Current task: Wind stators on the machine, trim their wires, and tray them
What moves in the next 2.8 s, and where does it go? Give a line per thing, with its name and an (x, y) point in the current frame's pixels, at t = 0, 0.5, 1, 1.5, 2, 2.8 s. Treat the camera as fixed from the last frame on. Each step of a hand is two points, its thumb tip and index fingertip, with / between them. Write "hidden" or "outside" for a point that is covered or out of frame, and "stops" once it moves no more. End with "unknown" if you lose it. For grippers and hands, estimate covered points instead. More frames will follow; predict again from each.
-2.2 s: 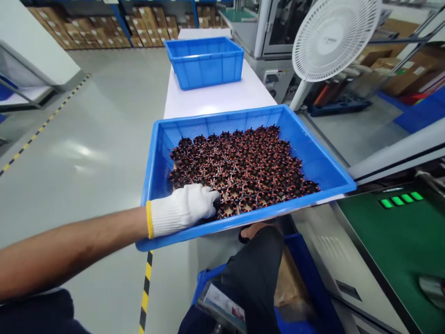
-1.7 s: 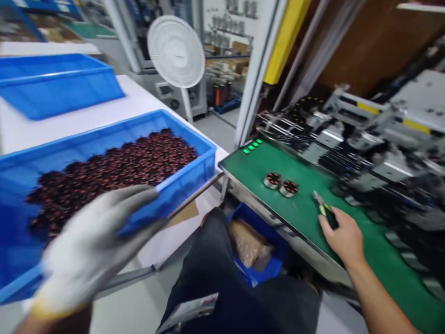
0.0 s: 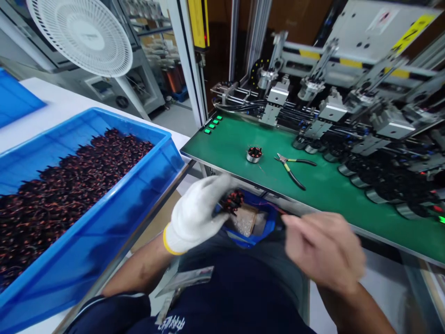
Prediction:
wire cutters with green-black handles: (290, 167) (288, 167) (292, 212) (269, 235) (292, 226) (244, 216)
copper-wound stator: (232, 200) (210, 180) (207, 181) (223, 190) (218, 185) (234, 216)
left hand: (230, 209)/(230, 173) (223, 191)/(178, 143) (219, 194)/(177, 146) (236, 205)/(207, 152) (230, 201)/(207, 150) (230, 229)/(236, 178)
right hand: (282, 216)/(278, 224) (283, 178)/(291, 161) (293, 216)/(284, 201) (273, 274)/(265, 230) (291, 247)/(281, 217) (260, 242)/(230, 207)

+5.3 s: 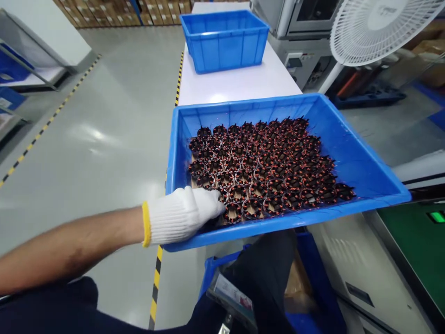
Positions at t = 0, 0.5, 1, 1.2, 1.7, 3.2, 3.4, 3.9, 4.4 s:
left hand: (205, 209)/(215, 216) (218, 200)/(221, 208) unknown

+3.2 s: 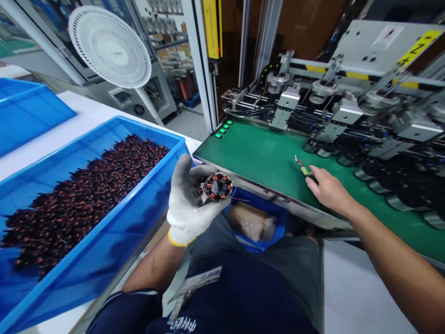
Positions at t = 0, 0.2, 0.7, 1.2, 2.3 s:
wire cutters with green-black handles: (306, 172) (312, 202) (285, 242) (325, 226) (269, 242)
copper-wound stator: (218, 186) (215, 185) (230, 192) (237, 200) (245, 217)
left hand: (232, 202)/(190, 154) (233, 201)/(191, 152) (246, 209)/(211, 156) (242, 222)/(230, 162) (240, 232)/(248, 178)
right hand: (306, 177)/(305, 168) (313, 206)/(301, 192) (292, 284)/(278, 235) (319, 254)/(304, 218) (284, 279)/(260, 263)

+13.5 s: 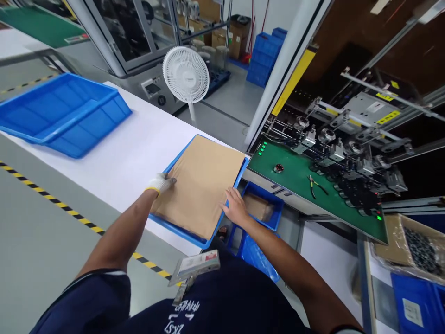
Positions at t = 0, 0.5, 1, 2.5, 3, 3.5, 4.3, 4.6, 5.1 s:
copper-wound stator: (278, 169) (278, 169) (278, 169) (278, 169) (280, 169) (215, 151) (198, 147) stops
left hand: (176, 179)/(171, 180) (173, 180)/(168, 178) (176, 184)/(173, 178) (205, 233)/(213, 212) (205, 169)/(197, 159) (212, 160)/(203, 149) (209, 164)/(202, 155) (209, 164)/(202, 155) (210, 158)/(205, 146)
right hand: (219, 205)/(222, 192) (211, 181)/(218, 168) (201, 169)/(201, 157) (223, 183)/(227, 167) (272, 168)/(277, 167) (215, 152)/(213, 150) (198, 148)/(197, 151) (199, 146)/(196, 147) (237, 214)/(235, 207)

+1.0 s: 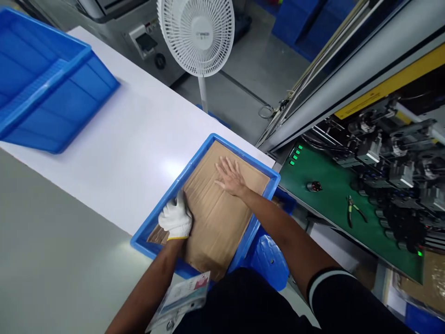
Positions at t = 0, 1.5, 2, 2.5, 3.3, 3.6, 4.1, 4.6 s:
copper-wound stator: (314, 186) (314, 186) (315, 187) (236, 157) (212, 148) (213, 144) stops
left hand: (184, 202)/(180, 192) (220, 263)/(229, 234) (221, 183)/(211, 166) (231, 169)/(219, 151) (226, 174)/(217, 160) (227, 174)/(218, 159) (230, 169)/(223, 151) (229, 168)/(216, 149)
right hand: (216, 181)/(216, 163) (245, 206)/(252, 182) (307, 185)/(312, 184) (237, 162)/(234, 156) (214, 151)/(212, 153) (215, 150)/(210, 149) (264, 257)/(261, 246) (272, 255)/(269, 247)

